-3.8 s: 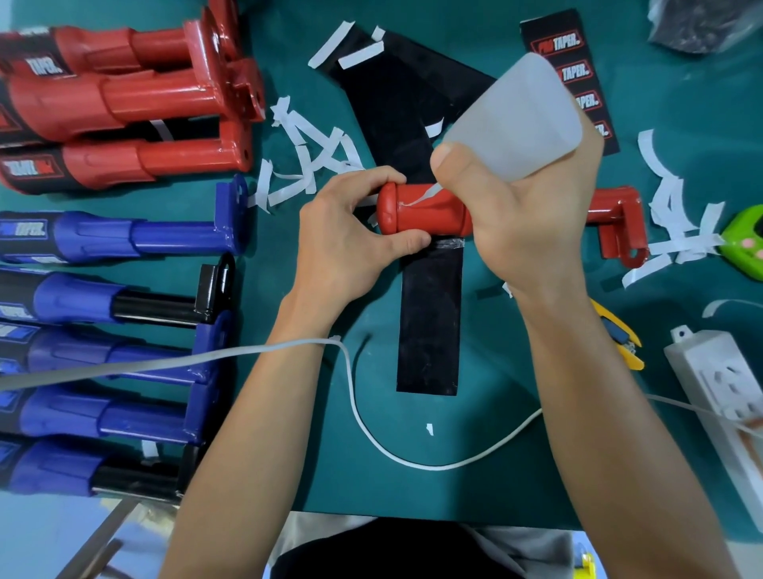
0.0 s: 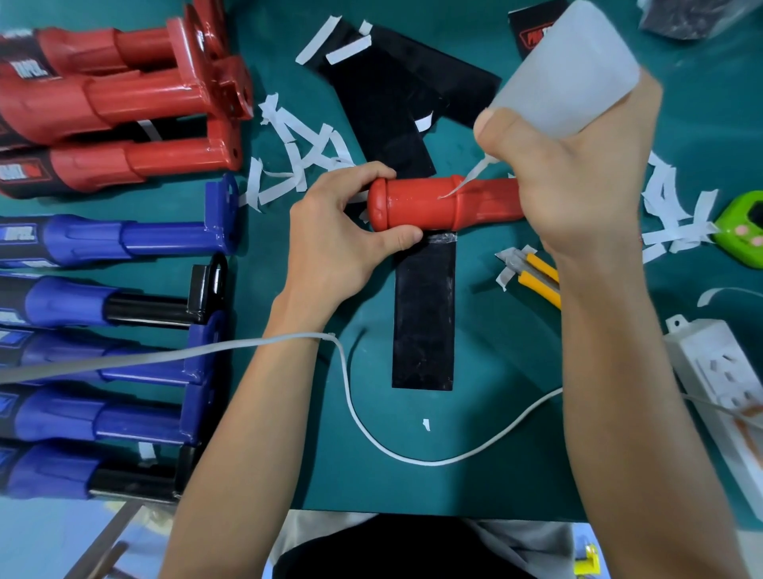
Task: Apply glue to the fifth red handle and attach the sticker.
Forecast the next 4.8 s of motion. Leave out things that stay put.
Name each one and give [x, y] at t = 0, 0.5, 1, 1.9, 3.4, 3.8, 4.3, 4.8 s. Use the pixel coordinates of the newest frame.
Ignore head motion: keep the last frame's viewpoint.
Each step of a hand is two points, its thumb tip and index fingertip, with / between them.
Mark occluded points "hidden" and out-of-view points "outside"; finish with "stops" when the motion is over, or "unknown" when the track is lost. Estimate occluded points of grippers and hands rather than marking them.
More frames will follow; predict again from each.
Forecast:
black ProTaper sticker: [424, 312] [424, 312] [424, 312] [410, 293] [434, 281] [445, 277] [436, 273] [425, 281]
left hand: [419, 237]/[393, 174] [418, 237]/[394, 176] [407, 231]/[393, 167] [392, 226]/[399, 164] [368, 204]/[376, 166] [349, 205]/[361, 196] [361, 219]/[385, 183] [380, 225]/[390, 175]

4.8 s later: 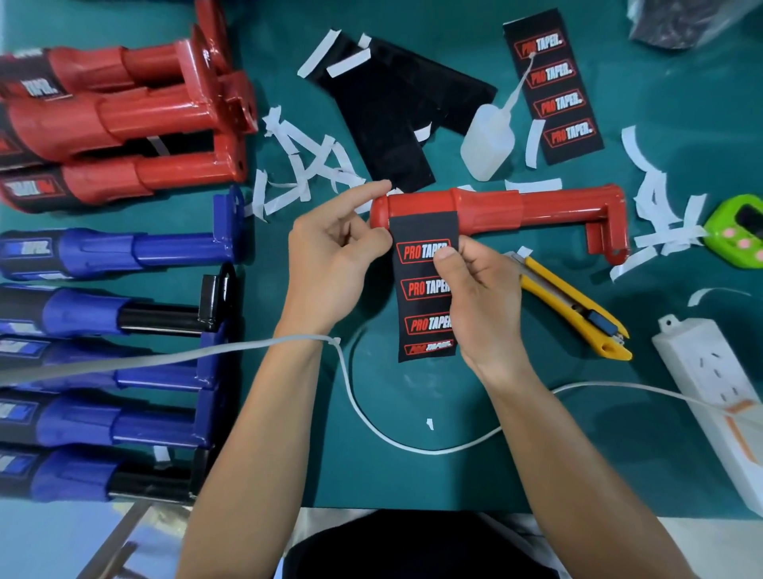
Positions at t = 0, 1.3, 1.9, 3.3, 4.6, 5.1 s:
red handle: [501, 210] [500, 209] [501, 210] [498, 208] [421, 249] [416, 269]
black ProTaper sticker: [426, 285] [425, 286] [424, 289] [429, 285] [371, 186] [387, 188]
left hand: [382, 233]/[391, 185] [393, 209]/[398, 194] [391, 201]/[396, 199] [389, 233]/[404, 195] [366, 198]/[361, 182] [385, 180]/[402, 221]
right hand: [442, 245]/[432, 271] [489, 228]/[498, 238] [443, 201]/[462, 169] [480, 240]/[485, 194] [424, 247]/[407, 261] [427, 228]/[393, 285]

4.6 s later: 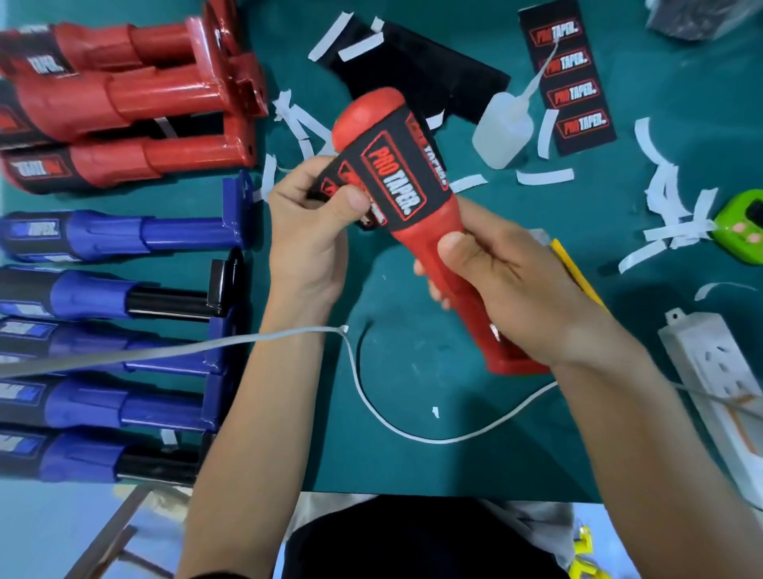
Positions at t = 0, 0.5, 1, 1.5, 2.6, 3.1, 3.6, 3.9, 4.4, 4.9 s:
red handle: [435, 239] [428, 258] [440, 247] [455, 226] [424, 226] [424, 225] [430, 229] [435, 231] stops
black ProTaper sticker: [387, 173] [402, 177] [412, 168] [515, 289] [478, 263] [473, 268] [490, 227] [491, 234] [489, 230] [493, 237]
yellow utility knife: [575, 272] [575, 272] hidden hidden [591, 244] [620, 226] stops
left hand: [383, 185]/[376, 170] [401, 168]/[414, 210] [387, 164]/[402, 210] [388, 238]/[413, 187] [436, 258]/[460, 191] [439, 260]/[461, 190] [458, 266]/[465, 195] [472, 262]/[469, 197] [480, 240]/[472, 203] [478, 241]/[471, 206]
right hand: [438, 236]/[419, 251] [440, 217]/[404, 275] [437, 187]/[419, 177] [504, 239]/[515, 181] [593, 266]/[625, 199] [485, 291]/[489, 280] [503, 247]/[501, 255] [506, 234]/[506, 242] [502, 233]/[505, 223] [520, 246]/[524, 243]

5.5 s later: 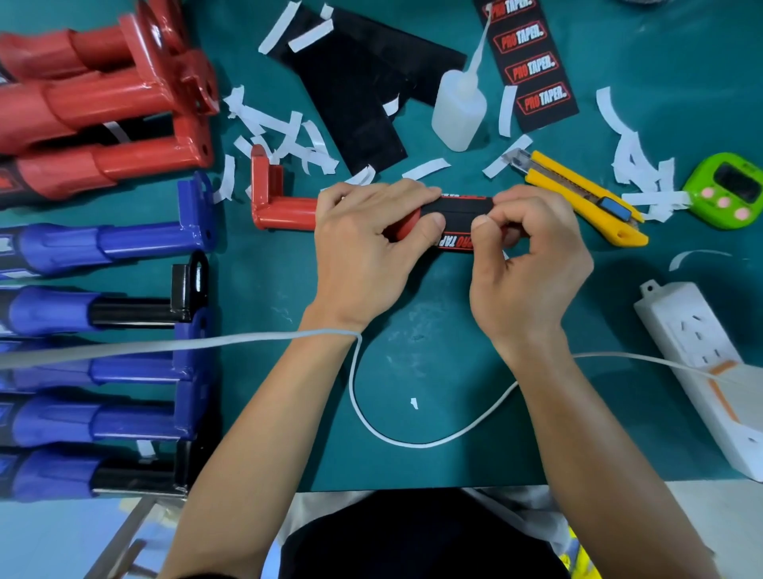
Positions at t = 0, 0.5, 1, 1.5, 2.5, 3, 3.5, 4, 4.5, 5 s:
red handle: [398, 222] [399, 227] [399, 230] [401, 232] [404, 236] stops
left hand: [431, 211]/[431, 195] [434, 214]/[437, 204] [430, 205]/[435, 204] [457, 246]/[433, 193] [440, 236]/[434, 198] [444, 237]/[436, 201] [439, 237]/[429, 197] [438, 238]/[429, 200] [439, 238]/[429, 198] [448, 233]/[428, 200]
right hand: [494, 214]/[490, 225] [495, 223]/[491, 229] [489, 228]/[498, 225] [470, 231]/[488, 200] [463, 229]/[472, 231] [464, 230]/[472, 235] [488, 232]/[499, 221] [503, 212]/[501, 219] [490, 223]/[490, 228] [490, 222]/[491, 229]

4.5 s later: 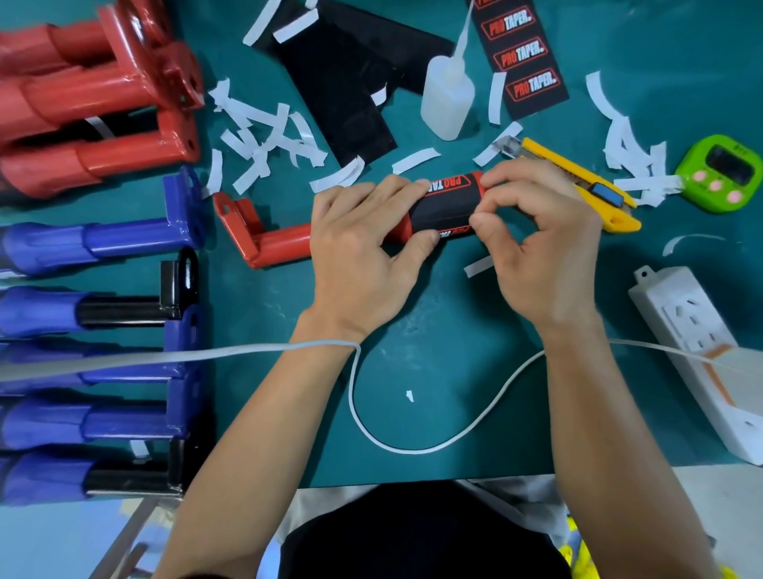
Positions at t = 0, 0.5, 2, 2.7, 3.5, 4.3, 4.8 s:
red handle: [393, 224] [391, 230] [394, 230] [388, 229] [370, 218] stops
white glue bottle: [447, 97] [447, 97] [447, 97] [447, 97] [447, 97] [530, 114] [561, 126]
black ProTaper sticker: [445, 207] [441, 210] [440, 213] [438, 215] [428, 206] stops
yellow utility knife: [578, 179] [578, 179] [578, 179] [578, 179] [569, 178] [638, 212] [638, 212]
left hand: [431, 229]/[419, 188] [439, 223]/[419, 190] [452, 227]/[425, 188] [452, 235]/[424, 188] [434, 228]/[410, 180] [433, 233]/[412, 181] [430, 235]/[410, 180]
right hand: [482, 212]/[482, 217] [482, 210]/[483, 218] [468, 234]/[468, 212] [465, 225]/[469, 220] [535, 140]/[533, 164] [509, 144]/[538, 82] [544, 150]/[554, 117]

